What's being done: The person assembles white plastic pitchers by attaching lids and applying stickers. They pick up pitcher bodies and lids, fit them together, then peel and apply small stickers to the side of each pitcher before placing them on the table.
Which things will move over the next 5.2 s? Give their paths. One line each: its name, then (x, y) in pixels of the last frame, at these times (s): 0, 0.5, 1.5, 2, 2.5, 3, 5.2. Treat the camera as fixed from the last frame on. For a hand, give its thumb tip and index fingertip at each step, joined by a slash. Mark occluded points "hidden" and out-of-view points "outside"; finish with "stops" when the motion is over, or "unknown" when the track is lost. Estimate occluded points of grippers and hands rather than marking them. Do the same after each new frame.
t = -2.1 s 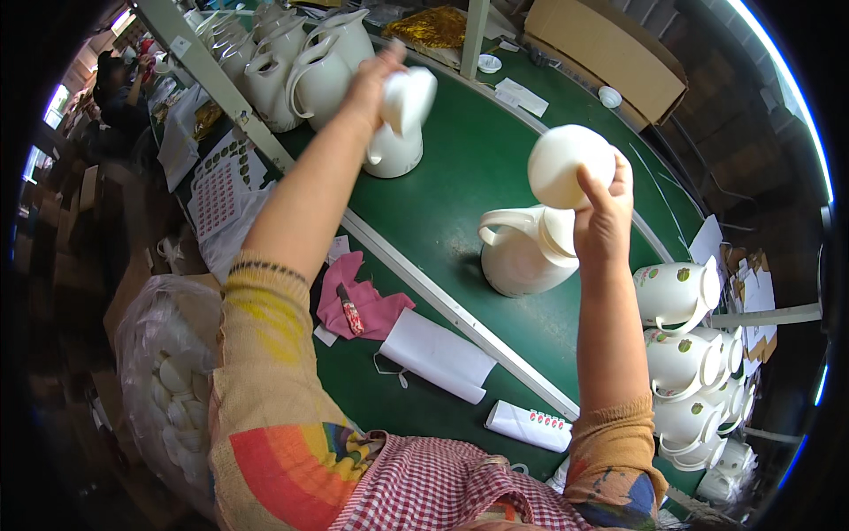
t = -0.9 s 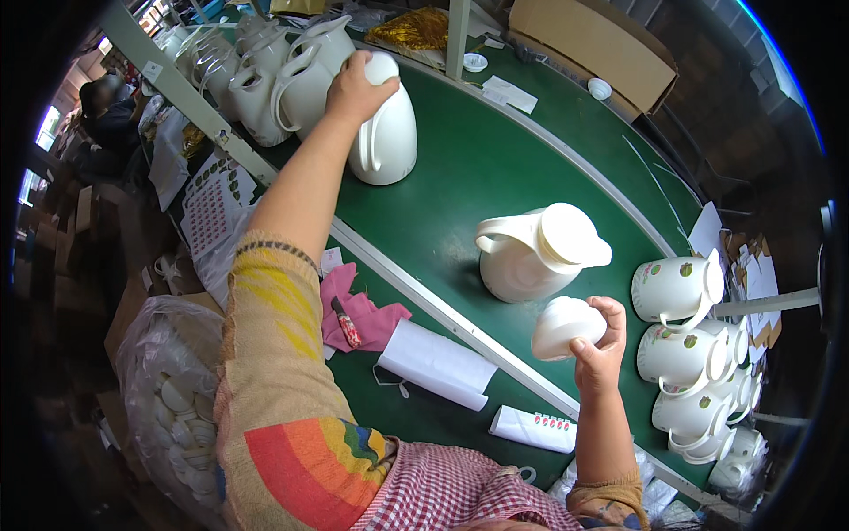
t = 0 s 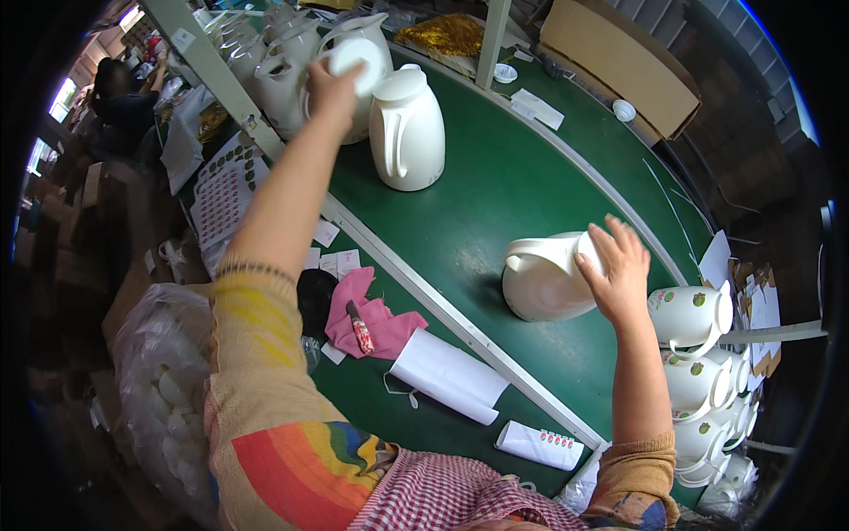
white plastic pitcher: (548, 277) (551, 269) (604, 418) (612, 421) (611, 402) (609, 400) (606, 389)
round white lid: (592, 259) (594, 257) (657, 431) (654, 448) (650, 432) (647, 425) (641, 387)
round white lid: (354, 62) (334, 50) (396, 80) stops
left hand: (360, 67)/(330, 65) (324, 55)/(304, 58) (606, 425)/(598, 412) (612, 440)/(598, 425) (606, 440)/(599, 425) (600, 430)/(591, 416) (564, 397)/(553, 397)
right hand: (580, 258)/(596, 226) (579, 279)/(595, 235) (639, 428)/(665, 393) (627, 449)/(652, 423) (626, 439)/(656, 397) (630, 429)/(655, 393) (561, 443)/(563, 439)

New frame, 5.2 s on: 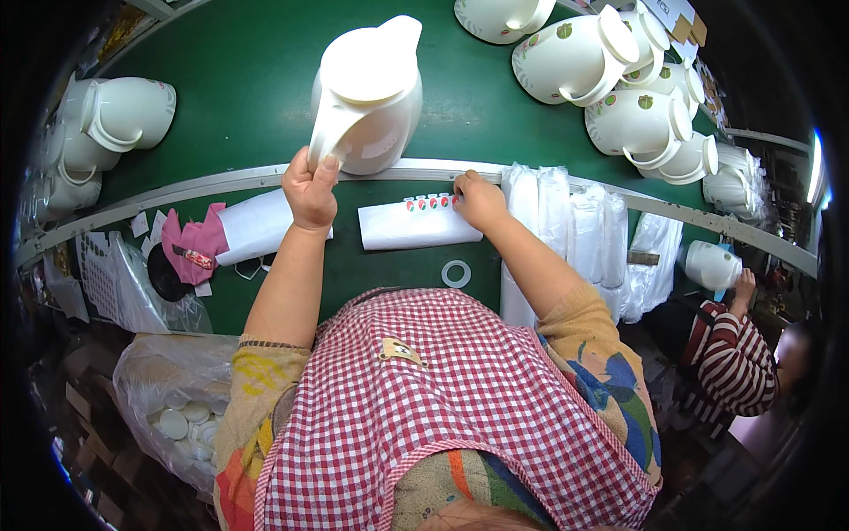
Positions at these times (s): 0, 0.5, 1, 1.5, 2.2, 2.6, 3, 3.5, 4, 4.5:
white plastic pitcher: (367, 106) (365, 109) (394, 75) (388, 69) (397, 73) (411, 5) outside outside stops
white plastic pitcher: (134, 114) (134, 114) (134, 114) (134, 114) (134, 114) (134, 114) (134, 114) (144, 106) (308, 102) (389, 126)
round white lid: (363, 65) (360, 70) outside (325, 2) (352, 1) outside outside outside stops
round white lid: (88, 106) (88, 106) (88, 106) (88, 106) (88, 106) (88, 106) (88, 106) (95, 102) (297, 36) (451, 94)
small red and green sticker: (456, 200) (463, 204) (454, 141) (412, 99) (428, 115) hidden hidden hidden hidden hidden
left hand: (326, 153)/(332, 162) (325, 159)/(332, 165) (376, 25)/(388, 24) (360, 23)/(371, 17) (385, 31)/(392, 32) outside (452, 13)/(445, 9) (115, 123)/(122, 125) (255, 115)/(259, 131) (395, 144)/(389, 142)
right hand: (459, 200)/(459, 194) (461, 209)/(466, 207) (453, 149)/(447, 152) (417, 122)/(409, 122) (428, 127)/(435, 148) (488, 133)/(492, 132) (468, 149)/(466, 147) (419, 172)/(416, 169) (380, 108)/(378, 25) (442, 125)/(429, 58)

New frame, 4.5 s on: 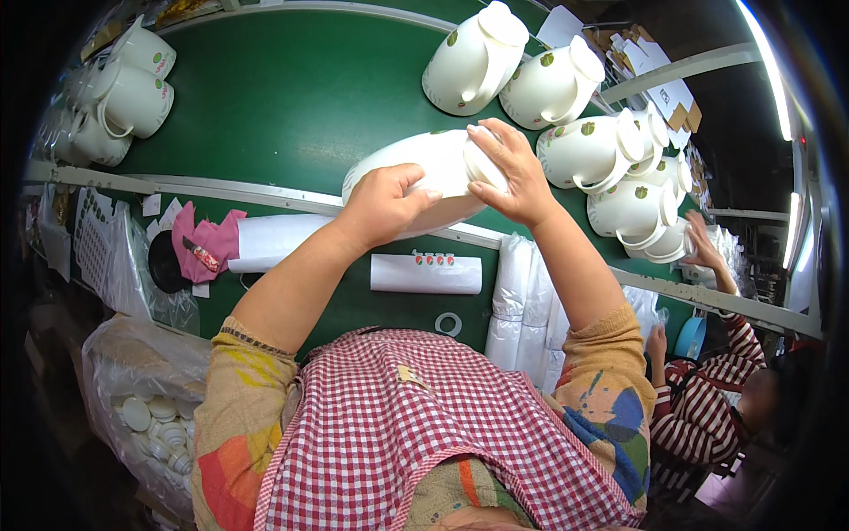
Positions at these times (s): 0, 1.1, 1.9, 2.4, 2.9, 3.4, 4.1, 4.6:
white plastic pitcher: (418, 181) (411, 176) (416, 184) (423, 191) (427, 191) (431, 193) stops
round white lid: (486, 165) (474, 152) (483, 172) (484, 167) (485, 168) (504, 174) (503, 180) (490, 172)
left hand: (431, 196)/(423, 194) (427, 186)/(423, 184) (426, 202)/(418, 204) (421, 190)/(418, 195) (444, 200)/(431, 202) (450, 201)/(439, 201) (446, 203)/(436, 201) (440, 203)/(428, 201)
right hand: (471, 188)/(471, 131) (467, 180)/(459, 128) (481, 209)/(470, 142) (482, 200)/(475, 132) (475, 194)/(471, 135) (501, 189)/(509, 137) (496, 193)/(498, 133) (481, 199)/(475, 144)

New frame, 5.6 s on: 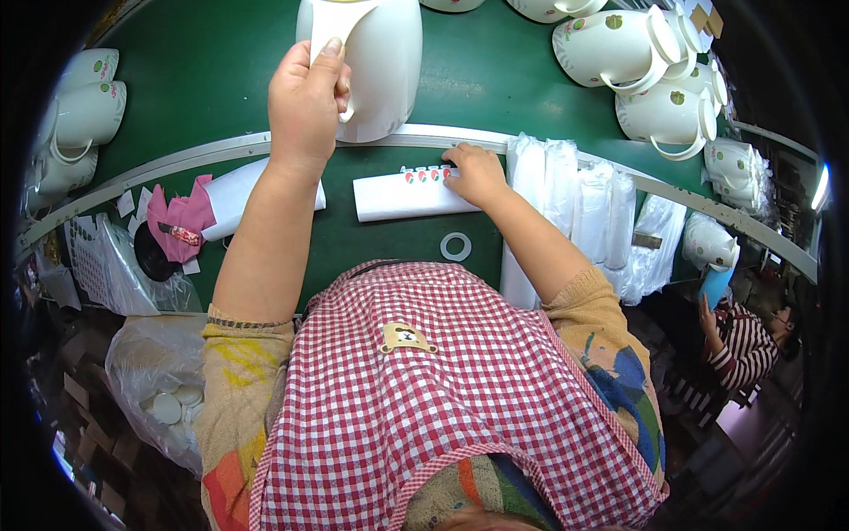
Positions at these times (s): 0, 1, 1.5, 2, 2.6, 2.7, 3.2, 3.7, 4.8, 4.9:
white plastic pitcher: (369, 64) (371, 62) (382, 57) (384, 56) (393, 48) (416, 48) (539, 35) (549, 60) stops
round white lid: hidden hidden outside outside outside outside (598, 17) (607, 34) stops
folded white paper with stickers: (415, 194) (415, 194) (415, 194) (415, 194) (415, 194) (415, 194) (415, 194) (421, 200) (389, 315) (370, 351)
small red and green sticker: (447, 174) (454, 154) (392, 93) (395, 91) (421, 118) (427, 124) hidden hidden hidden hidden
left hand: (334, 40)/(345, 54) (331, 21)/(346, 21) outside outside (402, 18)/(410, 10) (441, 57)/(448, 45) (566, 97)/(560, 88) (300, 258)/(297, 249) (304, 375)/(300, 357) (313, 380)/(304, 362)
right hand: (452, 176)/(448, 159) (458, 159)/(457, 162) (407, 99)/(404, 103) (402, 96)/(400, 104) (407, 104)/(466, 74) (439, 121)/(475, 100) (488, 198)/(487, 185) (459, 197)/(460, 175) (450, 258)/(451, 254) (432, 294)/(434, 292)

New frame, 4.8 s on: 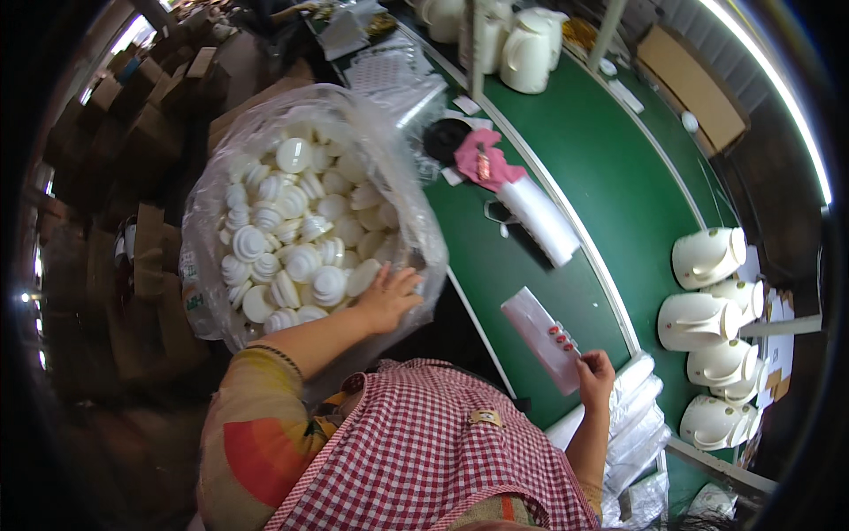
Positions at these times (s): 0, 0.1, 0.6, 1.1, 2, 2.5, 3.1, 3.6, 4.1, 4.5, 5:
folded white paper with stickers: (544, 340) (512, 342) (317, 331) (220, 332) (155, 309) (180, 258) (163, 175) (183, 138) (217, 110) (222, 125) (238, 119)
brown cardboard box flap: (259, 104) (259, 104) (259, 104) (259, 104) (259, 104) (259, 104) (259, 104) (275, 131) (299, 151) (298, 115) (312, 111)
left hand: (400, 309)/(419, 299) (401, 318)/(421, 303) (268, 422)/(268, 414) (297, 483)/(297, 480) (198, 398)/(200, 395) (170, 328)/(173, 326) (169, 237)/(176, 229) (246, 179)/(267, 161) (262, 208)/(282, 206) (271, 145)/(284, 145) (287, 136)/(288, 135)
right hand: (580, 362)/(584, 360) (562, 363)/(568, 362) (412, 335)/(412, 330) (263, 320)/(255, 313) (192, 301)/(192, 297) (222, 273)/(224, 271) (189, 214)/(188, 212) (204, 191)/(202, 192) (224, 169)/(223, 170) (219, 188)/(217, 189) (217, 170)/(215, 172)

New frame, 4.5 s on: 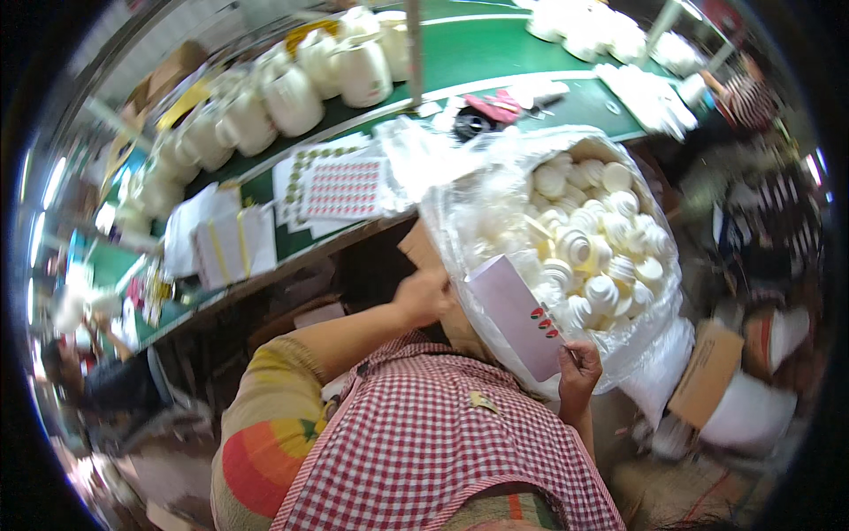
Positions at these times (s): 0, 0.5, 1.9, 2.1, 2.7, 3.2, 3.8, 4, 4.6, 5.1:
white plastic pitcher: (395, 48) (395, 48) (395, 48) (395, 48) (395, 48) (395, 48) (395, 48) (395, 44) (448, 64) (349, 144)
round white lid: (393, 17) (393, 17) (393, 17) (393, 17) (393, 17) (393, 17) (393, 17) (388, 16) (432, 16) (358, 76)
folded white paper with stickers: (519, 317) (522, 287) (507, 173) (494, 169) (472, 147) (388, 137) (376, 144) (376, 144) (376, 144) hidden
stack of clear plastic bags: (414, 157) (414, 157) (414, 157) (424, 172) (440, 153) (418, 120) stops
brown cardboard box flap: (427, 259) (423, 241) (459, 215) (459, 215) (459, 215) (459, 215) (459, 215) (459, 215) (459, 215) hidden
left hand: (457, 312)/(458, 293) (450, 284)/(462, 269) (423, 172)/(434, 144) (421, 162)/(437, 147) (460, 137)/(463, 136) (323, 106)/(327, 100) (344, 58)/(342, 47) (349, 97)/(350, 89) (401, 128)/(406, 107) (324, 147)/(326, 142)
right hand: (559, 351)/(566, 347) (553, 344)/(559, 343) (545, 229)/(552, 223) (536, 215)/(541, 209) (511, 186)/(516, 178) (420, 140)/(421, 136) (429, 53)/(433, 52) (406, 33)/(410, 36) (446, 65)/(451, 63) (383, 118)/(382, 108)

